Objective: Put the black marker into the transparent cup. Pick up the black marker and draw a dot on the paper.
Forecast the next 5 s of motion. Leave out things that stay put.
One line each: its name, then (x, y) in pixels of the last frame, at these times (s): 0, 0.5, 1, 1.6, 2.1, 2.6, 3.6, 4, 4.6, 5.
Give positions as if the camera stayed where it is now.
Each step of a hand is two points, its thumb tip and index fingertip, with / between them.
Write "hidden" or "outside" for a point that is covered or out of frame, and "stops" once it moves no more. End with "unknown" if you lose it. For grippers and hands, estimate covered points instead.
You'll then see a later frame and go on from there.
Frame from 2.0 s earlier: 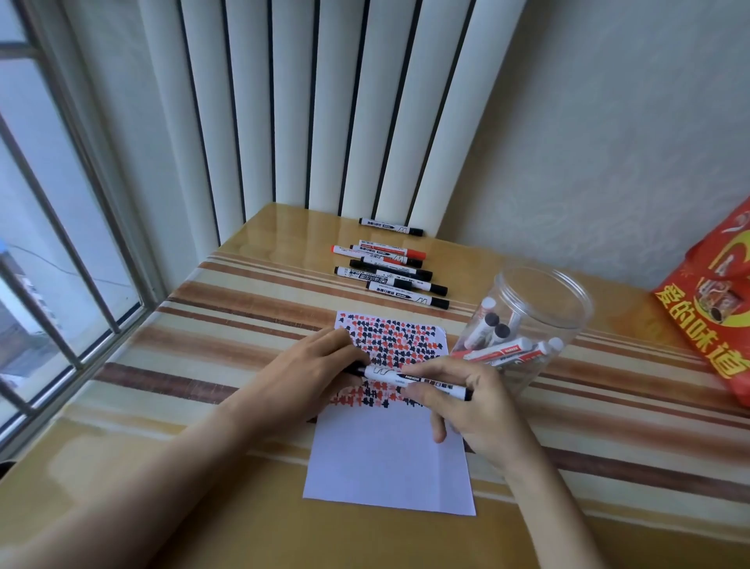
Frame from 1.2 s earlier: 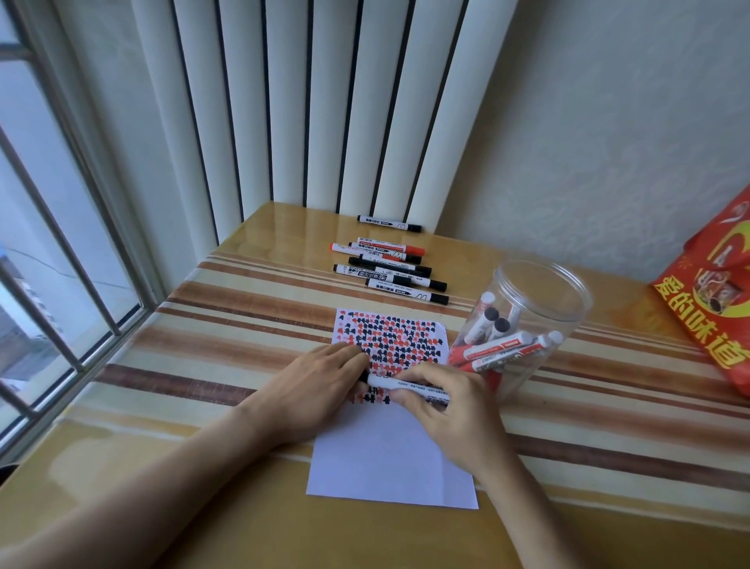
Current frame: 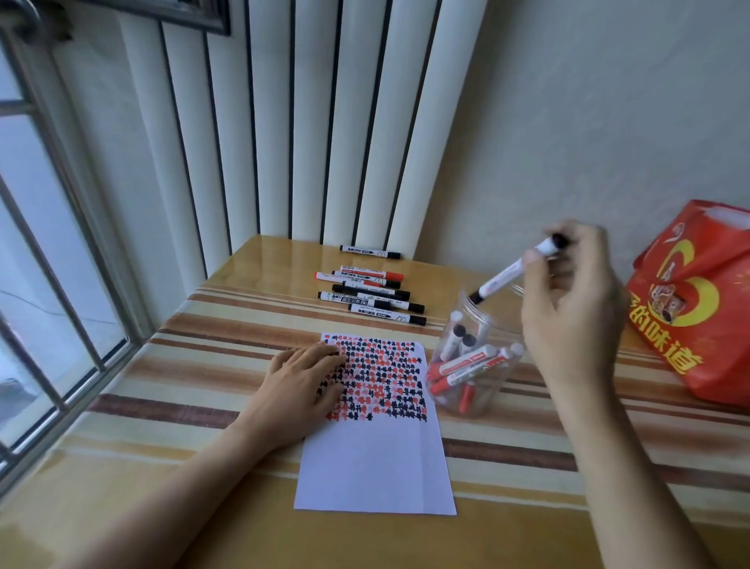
white marker with black ends: (516, 270) (494, 306) (476, 337) stops
white marker with black ends: (387, 314) (387, 314) (377, 311) (377, 334) (393, 387) (387, 399) (410, 388) (428, 384) (428, 398) (429, 398)
black marker cap: (418, 320) (418, 320) hidden hidden (349, 377) (352, 364) (358, 341) (359, 327) stops
left hand: (341, 381)/(347, 354) (341, 381)/(347, 357) (340, 379)/(346, 355) (349, 372)/(355, 343) (361, 380)/(351, 385) (361, 385)/(346, 401) (357, 359)/(348, 320) (330, 378)/(331, 344) stops
right hand: (539, 251)/(548, 237) (491, 282)/(482, 287) (399, 318)/(395, 293) (372, 354)/(378, 353) (416, 383)/(413, 388) (353, 395)/(366, 399) (403, 386)/(400, 385) (402, 390)/(395, 364) (391, 404)/(401, 410) (392, 407)/(401, 411)

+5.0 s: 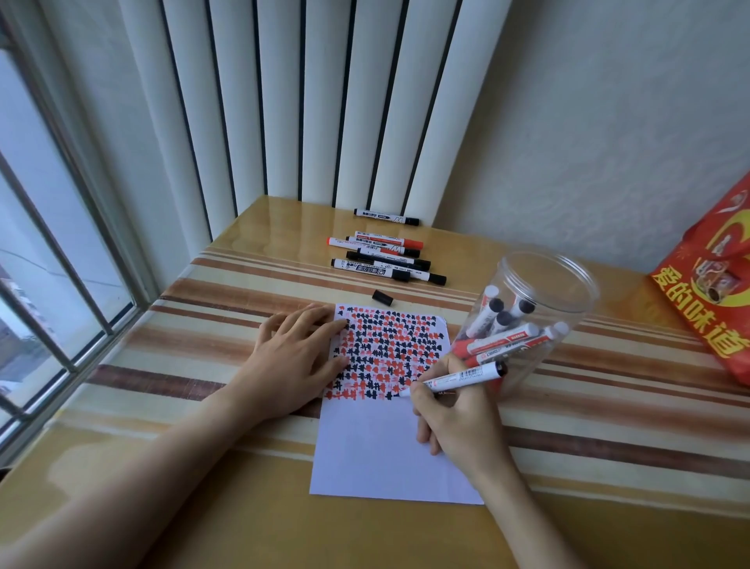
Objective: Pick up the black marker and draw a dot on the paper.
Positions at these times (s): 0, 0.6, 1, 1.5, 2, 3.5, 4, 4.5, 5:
white marker with black ends: (456, 379) (454, 380) (455, 379) (456, 377) (451, 375) (411, 385) (424, 342) (568, 278) (557, 300)
black marker cap: (382, 298) (382, 298) (382, 298) (391, 298) (369, 344) (368, 376) (382, 376) hidden hidden
left hand: (346, 353)/(348, 316) (347, 354)/(347, 315) (348, 353)/(348, 315) (380, 310)/(396, 285) (366, 351)/(370, 338) (363, 373)/(370, 371) (380, 370)/(389, 355) (352, 362)/(362, 327) (350, 359)/(362, 329)
right hand: (415, 387)/(425, 392) (412, 387)/(424, 394) (417, 388)/(426, 394) (417, 382)/(427, 388) (423, 367)/(424, 369) (405, 390)/(414, 390) (445, 331)/(457, 317) (584, 258)/(581, 245) (478, 264)/(467, 266)

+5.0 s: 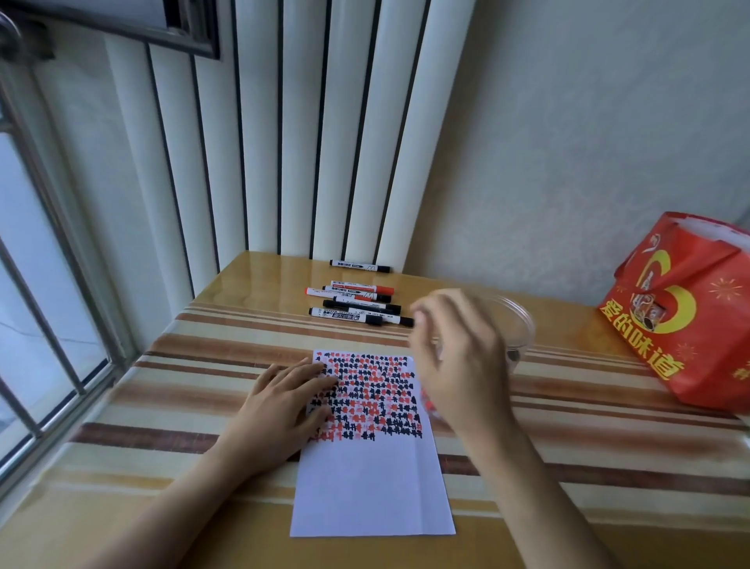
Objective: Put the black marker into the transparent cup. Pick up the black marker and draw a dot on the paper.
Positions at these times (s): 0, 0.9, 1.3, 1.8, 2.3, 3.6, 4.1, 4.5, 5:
white marker with black ends: (502, 337) (491, 371) stops
white marker with black ends: (346, 316) (335, 320) (375, 387) (377, 423) (396, 412) (426, 407) stops
black marker cap: (374, 320) (345, 372) (329, 402) (328, 390) (328, 380) (348, 365) stops
left hand: (327, 402)/(338, 373) (324, 385)/(331, 360) (347, 403)/(343, 399) (362, 412)/(348, 425) (345, 386)/(338, 378) (324, 408)/(324, 363) stops
right hand: (430, 310)/(422, 312) (352, 335)/(355, 332) (381, 385)/(384, 388) (352, 424)/(357, 424) (383, 411)/(391, 423) (390, 413)/(401, 420) (389, 422)/(406, 428) stops

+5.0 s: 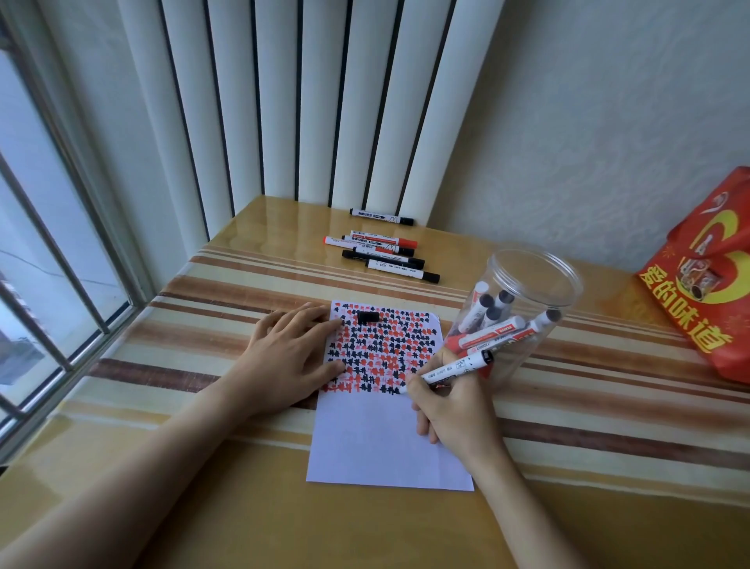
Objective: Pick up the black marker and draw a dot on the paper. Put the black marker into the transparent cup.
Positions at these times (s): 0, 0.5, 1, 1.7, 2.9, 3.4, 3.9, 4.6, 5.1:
white marker with black ends: (451, 370) (452, 368) (451, 369) (424, 377) (398, 375) (584, 243) (544, 271) hidden hidden
black marker cap: (368, 317) (368, 317) (369, 317) (363, 358) (352, 363) (520, 258) hidden hidden hidden
black marker cap: (431, 278) (431, 278) (431, 278) (431, 278) (431, 278) (431, 278) (431, 278) (431, 278) (412, 297)
left hand: (343, 359)/(342, 315) (344, 359)/(343, 314) (380, 320)/(377, 298) (368, 369)/(376, 351) (355, 371)/(362, 359) (356, 349)/(359, 325) (350, 350)/(357, 325) (352, 348)/(358, 321) (351, 347)/(356, 310)
right hand: (412, 376)/(426, 385) (414, 378)/(428, 386) (412, 365)/(421, 366) (405, 369)/(411, 372) (393, 371)/(399, 367) (630, 237)/(648, 208) (540, 266)/(550, 253) (454, 270)/(445, 278) (421, 276)/(425, 253)

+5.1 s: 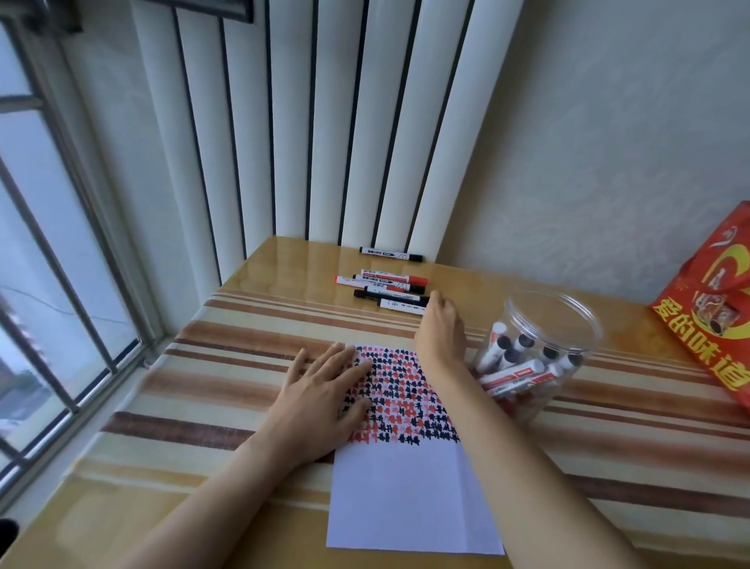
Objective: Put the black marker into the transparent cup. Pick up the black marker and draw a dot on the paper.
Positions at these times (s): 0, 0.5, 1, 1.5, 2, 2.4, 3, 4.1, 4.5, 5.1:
white marker with black ends: (405, 307) (398, 319) (433, 407) (429, 430) (427, 442) (433, 435) (460, 409) (477, 417) stops
black marker cap: (429, 342) (407, 368) (382, 397) (403, 419) (396, 415) (391, 412) (384, 373) stops
left hand: (367, 393)/(370, 353) (376, 387)/(377, 350) (381, 390)/(376, 397) (384, 406)/(391, 412) (394, 423)/(383, 442) (384, 406)/(388, 409) (392, 379)/(388, 354) (364, 396)/(364, 356) stops
right hand: (434, 315)/(437, 292) (405, 341)/(411, 337) (454, 408)/(455, 414) (399, 429)/(416, 428) (393, 442)/(402, 431) (402, 426)/(431, 442) (452, 404)/(452, 408) (438, 421)/(452, 434) stops

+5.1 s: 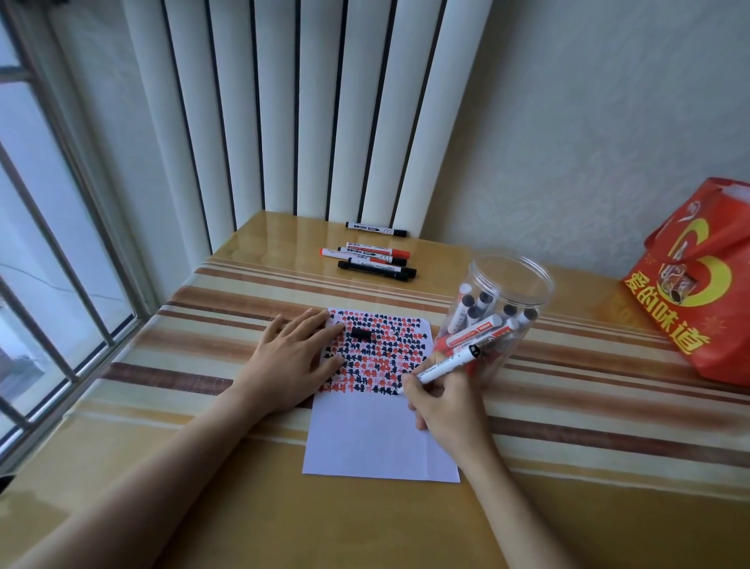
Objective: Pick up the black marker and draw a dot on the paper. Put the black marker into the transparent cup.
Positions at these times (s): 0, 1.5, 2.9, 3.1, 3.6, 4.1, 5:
white marker with black ends: (442, 367) (417, 374) (401, 373) (414, 337) (529, 264) hidden hidden
black marker cap: (361, 334) (361, 365) (361, 362) (371, 353) hidden hidden hidden
left hand: (341, 352)/(344, 318) (357, 371)/(366, 360) (360, 357)/(358, 366) (363, 357)/(374, 344) (356, 362)/(357, 328) (357, 351)/(361, 330) (346, 349)/(356, 329)
right hand: (408, 374)/(418, 387) (395, 373)/(401, 372) (396, 365)/(400, 355) (437, 331)/(438, 319) (550, 249)/(552, 242) (491, 264)/(482, 267) (391, 275)/(389, 261)

